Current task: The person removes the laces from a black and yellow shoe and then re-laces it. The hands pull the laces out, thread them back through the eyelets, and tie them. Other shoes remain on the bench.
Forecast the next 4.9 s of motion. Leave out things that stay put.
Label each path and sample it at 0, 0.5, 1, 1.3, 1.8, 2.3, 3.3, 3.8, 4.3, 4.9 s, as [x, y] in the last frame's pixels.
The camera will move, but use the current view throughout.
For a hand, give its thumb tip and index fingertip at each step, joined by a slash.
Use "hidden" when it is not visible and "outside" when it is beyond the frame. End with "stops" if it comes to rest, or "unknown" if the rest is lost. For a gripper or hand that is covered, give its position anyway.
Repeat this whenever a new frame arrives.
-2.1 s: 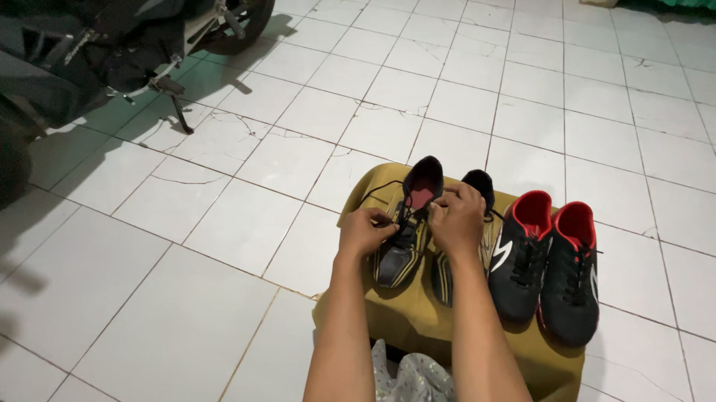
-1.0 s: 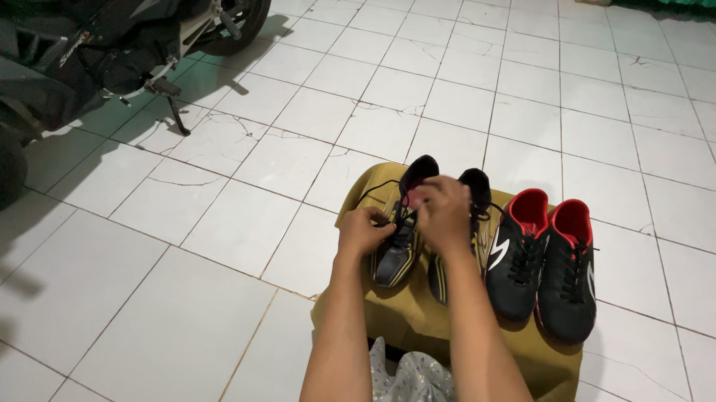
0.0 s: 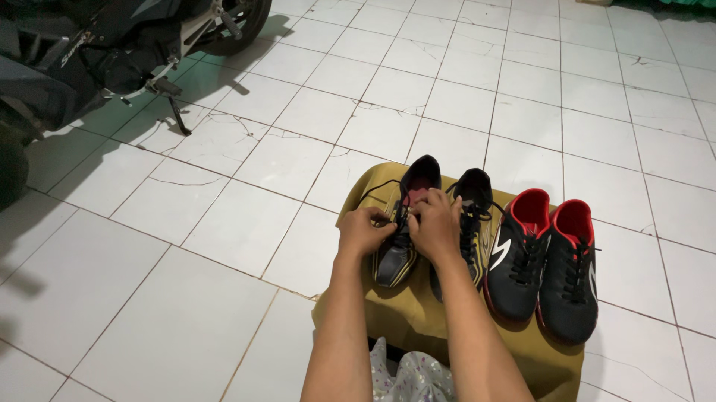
right hand: [410, 218]/[415, 214] [421, 208]/[426, 208] [437, 201]/[441, 201] [419, 208]/[418, 206] [403, 226]/[403, 220] [402, 224]/[405, 220] [408, 217]/[413, 216] [410, 211]/[414, 211] stops

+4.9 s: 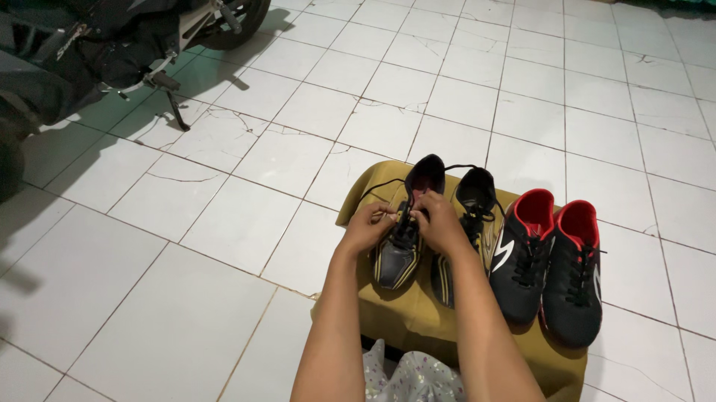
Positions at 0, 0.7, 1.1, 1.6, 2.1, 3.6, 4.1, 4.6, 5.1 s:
left hand: [396, 220]/[391, 212] [403, 222]/[390, 214] [403, 224]/[395, 217] [395, 221]/[392, 219] [391, 234]/[390, 224] [391, 233]/[390, 229] [394, 238]/[394, 228] [392, 230]/[393, 223] [389, 219]/[398, 214]
right hand: [413, 213]/[417, 211] [411, 213]/[415, 212] [413, 213]/[418, 212] [416, 212]/[418, 206] [408, 239]/[410, 235] [419, 242]/[414, 237] [422, 239]/[422, 240] [423, 223]/[420, 219] [409, 229]/[413, 218]

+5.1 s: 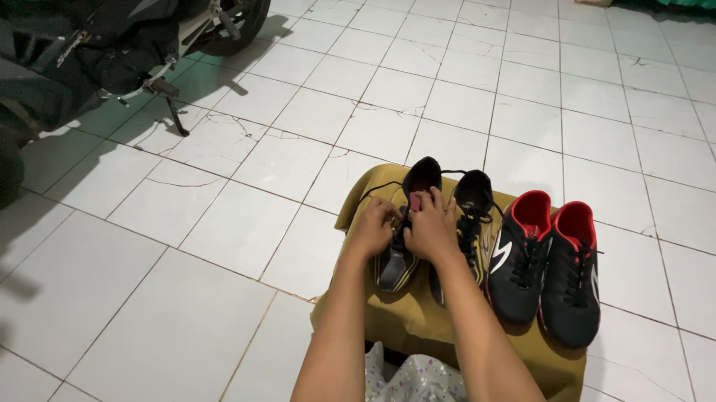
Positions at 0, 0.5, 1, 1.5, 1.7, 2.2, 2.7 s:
black shoelace: [401, 224] [403, 224] [409, 223] [414, 218] [414, 217] [418, 202] [428, 205]
left hand: [388, 221]/[397, 216] [391, 223]/[396, 218] [399, 218]/[406, 210] [405, 208]/[411, 201] [403, 208]/[411, 200] [417, 203]/[416, 186] [419, 211]/[421, 201]
right hand: [408, 231]/[412, 220] [415, 230]/[419, 216] [420, 195]/[426, 194] [420, 193]/[423, 198] [428, 183]/[436, 170] [444, 153]/[447, 143] [480, 135]/[481, 132]

